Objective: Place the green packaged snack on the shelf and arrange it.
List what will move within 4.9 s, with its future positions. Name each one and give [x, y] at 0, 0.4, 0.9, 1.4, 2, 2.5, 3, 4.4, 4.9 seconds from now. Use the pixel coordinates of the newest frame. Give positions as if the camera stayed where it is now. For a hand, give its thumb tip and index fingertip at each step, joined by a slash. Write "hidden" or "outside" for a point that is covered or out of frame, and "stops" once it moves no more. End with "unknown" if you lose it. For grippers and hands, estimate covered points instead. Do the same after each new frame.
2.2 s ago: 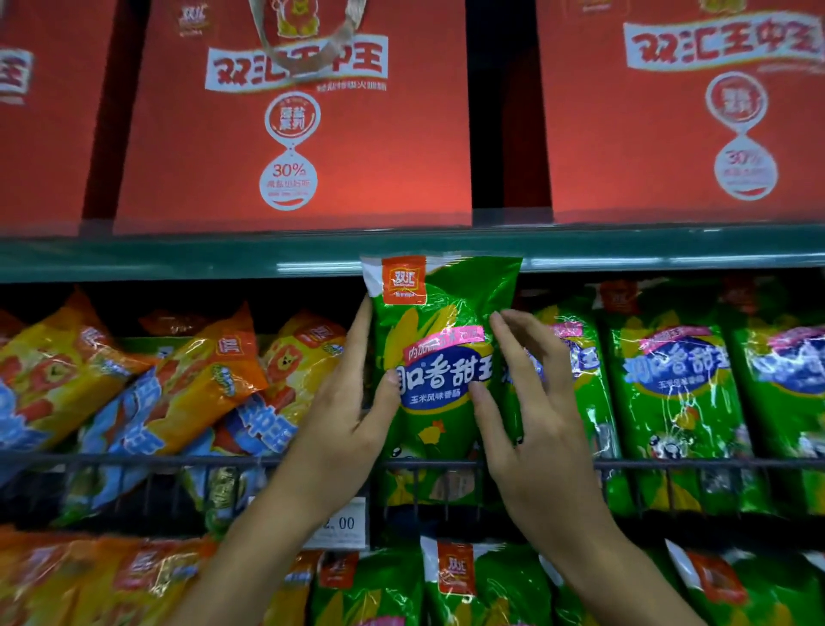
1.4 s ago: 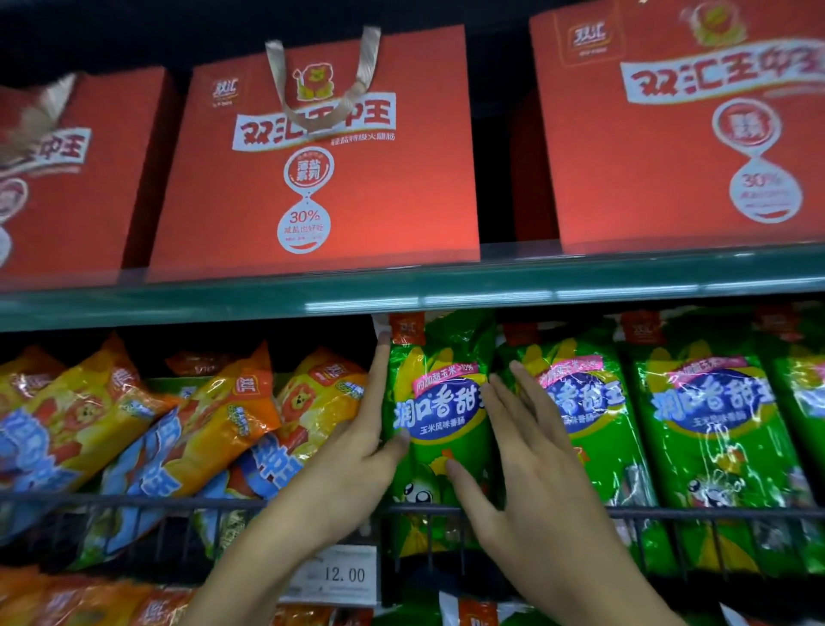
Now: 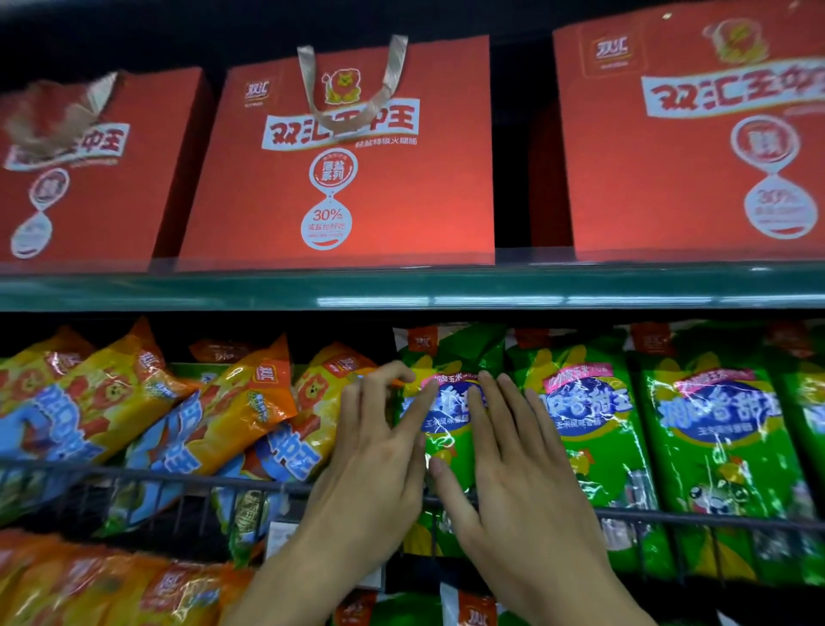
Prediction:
yellow and blue lion sausage pack: [303, 432] [303, 432] [303, 432] [303, 432] [323, 410] [315, 411] [357, 427] hidden hidden
left hand: [423, 435]/[435, 382] [436, 442]/[448, 384] [389, 482]/[413, 417] [206, 531]/[259, 450] [212, 487]/[262, 417] [211, 473]/[256, 430] [221, 490]/[269, 441] unknown
right hand: [435, 458]/[479, 398] [446, 460]/[470, 393] [430, 455]/[459, 394] [270, 481]/[325, 436] [263, 421]/[304, 462] [259, 406]/[278, 402] [319, 404]/[358, 380] unknown

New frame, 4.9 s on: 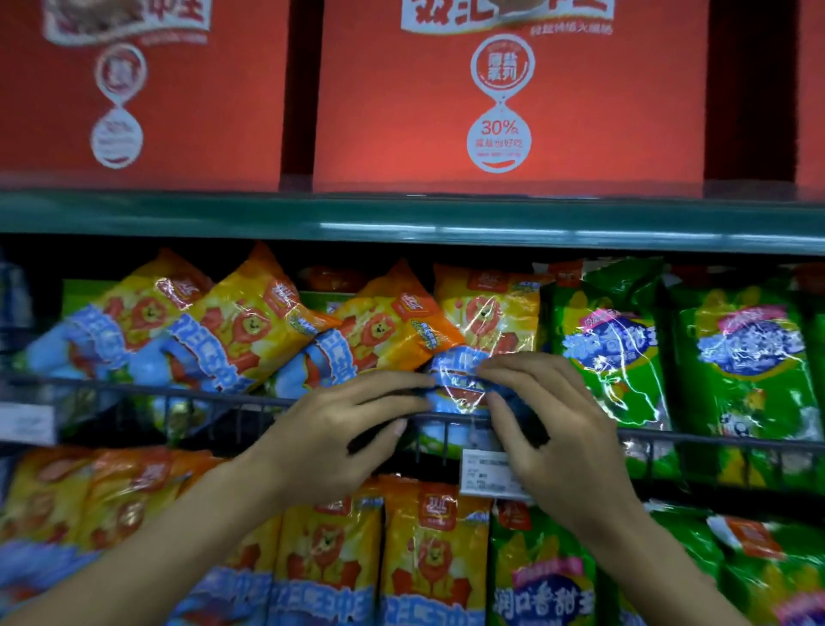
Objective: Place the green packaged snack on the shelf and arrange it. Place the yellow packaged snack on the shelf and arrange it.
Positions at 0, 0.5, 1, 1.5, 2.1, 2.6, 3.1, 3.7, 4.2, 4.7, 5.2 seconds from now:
yellow and blue lion sausage pack: [113, 333] [113, 333] [116, 330] [122, 319] [38, 318] [55, 319] [36, 317] [50, 322] [65, 326] stops

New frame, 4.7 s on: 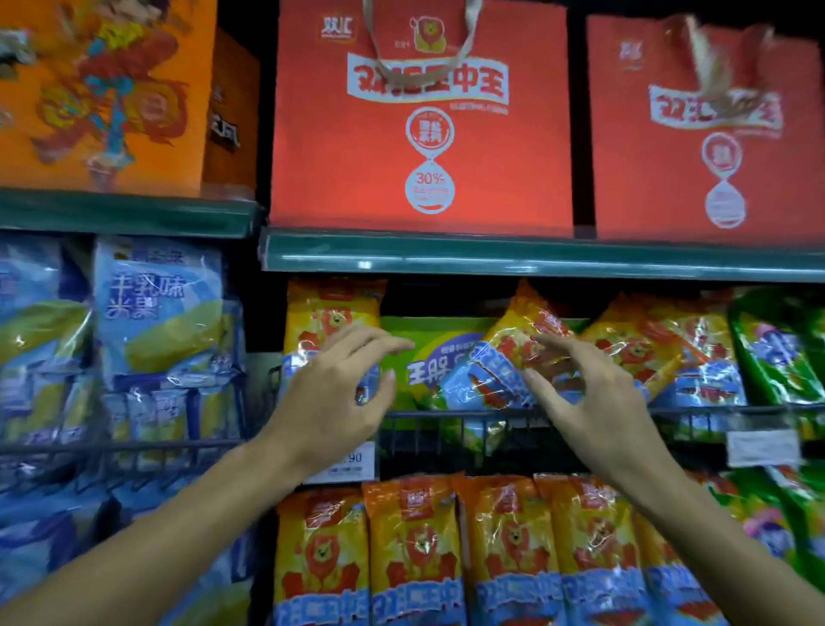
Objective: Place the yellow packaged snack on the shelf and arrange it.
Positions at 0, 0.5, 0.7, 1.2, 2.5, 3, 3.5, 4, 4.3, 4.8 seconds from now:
yellow and blue lion sausage pack: [507, 361] [507, 360] [476, 356] [447, 352] [440, 363] stops
yellow and blue lion sausage pack: [625, 351] [625, 351] [625, 351] [625, 351] [625, 351] [625, 351] [604, 369] [577, 362] [545, 363] [545, 366]
left hand: [399, 369]/[413, 342] [485, 362]/[476, 349] [451, 367]/[440, 333] [431, 359]/[403, 317] [416, 382]/[419, 345] [431, 377]/[431, 346] [585, 360]/[571, 325] [573, 360]/[546, 353] [539, 364]/[525, 326] [547, 364]/[520, 325]
right hand: [526, 376]/[538, 337] [537, 384]/[552, 380] [507, 368]/[521, 342] [468, 349]/[482, 324] [469, 366]/[480, 314] [546, 379]/[542, 335] [690, 378]/[688, 407] [620, 382]/[649, 401] [586, 372]/[600, 336] [590, 364]/[597, 326]

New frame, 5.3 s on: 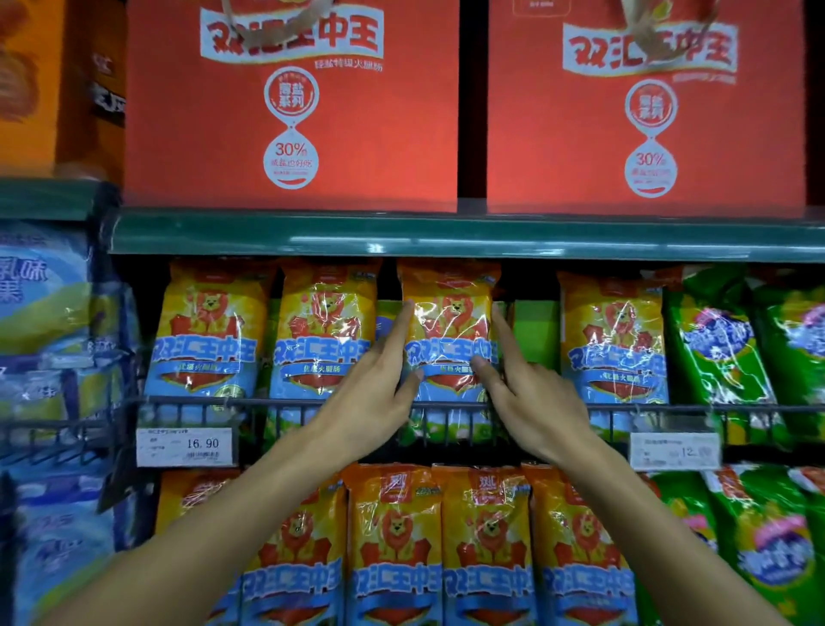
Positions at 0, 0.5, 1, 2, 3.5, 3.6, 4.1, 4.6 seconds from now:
yellow and blue lion sausage pack: [615, 355] [615, 355] [615, 355] [593, 355] [583, 359] stops
yellow and blue lion sausage pack: [322, 348] [322, 348] [322, 348] [322, 348] [322, 348] [321, 351] [305, 340] [314, 349]
left hand: [426, 369]/[408, 295] [421, 370]/[417, 308] [427, 374]/[423, 318] [573, 359]/[552, 298] [206, 385]/[229, 339] [240, 375]/[259, 327] [251, 365]/[261, 310] [259, 370]/[275, 325]
right hand: [475, 361]/[501, 304] [476, 364]/[500, 306] [563, 362]/[570, 315] [614, 364]/[631, 324] [318, 364]/[367, 315] [331, 363]/[372, 317] [335, 348]/[360, 302] [335, 360]/[366, 309]

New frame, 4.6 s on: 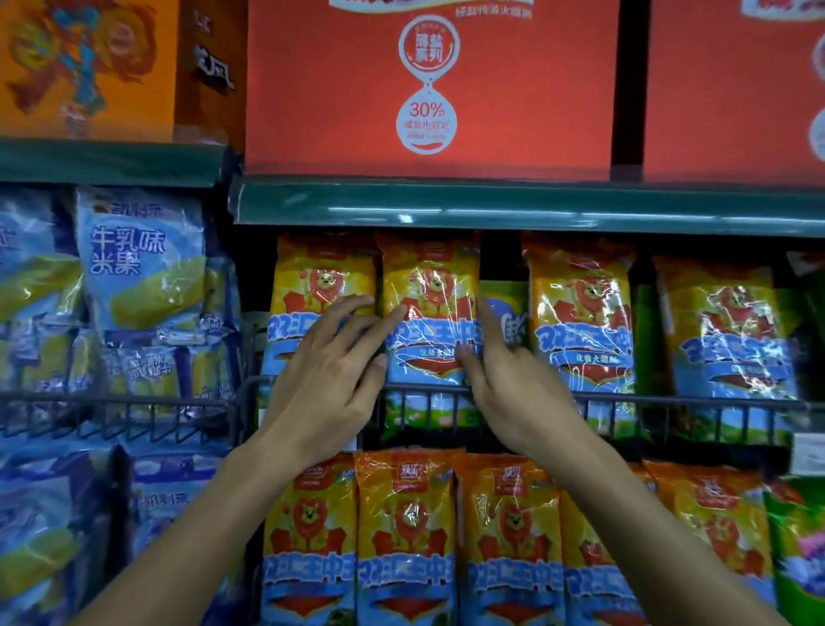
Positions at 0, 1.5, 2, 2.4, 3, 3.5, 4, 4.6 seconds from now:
yellow and blue lion sausage pack: [730, 351] [730, 351] [730, 351] [730, 351] [730, 351] [734, 344] [695, 336] [687, 342]
yellow and blue lion sausage pack: [583, 336] [552, 337] stops
left hand: [385, 351]/[396, 303] [521, 339]/[533, 299] [552, 354]/[553, 278] [550, 353]/[549, 280] [671, 351]/[686, 302] [687, 367]/[712, 317] [650, 334]/[659, 292] [663, 354]/[671, 298]
right hand: [462, 342]/[489, 288] [589, 348]/[610, 285] [560, 294]/[580, 258] [578, 340]/[617, 269] [796, 362]/[820, 304] [770, 363]/[795, 292] [728, 345]/[763, 272] [726, 356]/[755, 289]

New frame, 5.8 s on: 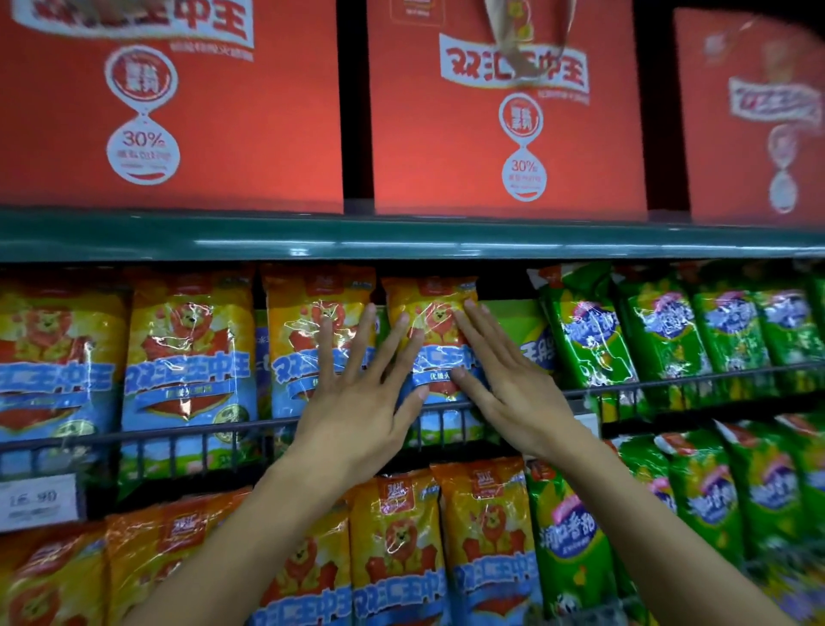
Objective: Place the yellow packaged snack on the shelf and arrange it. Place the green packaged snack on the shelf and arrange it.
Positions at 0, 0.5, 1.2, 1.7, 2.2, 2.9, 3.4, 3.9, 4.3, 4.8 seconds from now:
green corn sausage pack: [592, 342] [592, 342] [586, 342] [549, 329] [540, 345] stops
green corn sausage pack: [668, 337] [668, 337] [668, 337] [668, 337] [668, 337] [668, 337] [668, 337] [668, 337] [657, 335] [642, 330]
left hand: [429, 387]/[420, 324] [464, 382]/[445, 344] [582, 351]/[533, 315] [543, 331]/[507, 295] [525, 354]/[527, 315] [532, 363]/[527, 323] [553, 367]/[543, 321] [558, 368]/[540, 328] [677, 336]/[643, 299] [641, 323]/[631, 283]
right hand: [452, 369]/[459, 305] [566, 362]/[559, 305] [618, 362]/[624, 353] [585, 353]/[590, 296] [574, 354]/[567, 308] [571, 355]/[565, 304] [582, 361]/[575, 315] [657, 344]/[647, 311] [712, 351]/[707, 304] [699, 352]/[694, 309]

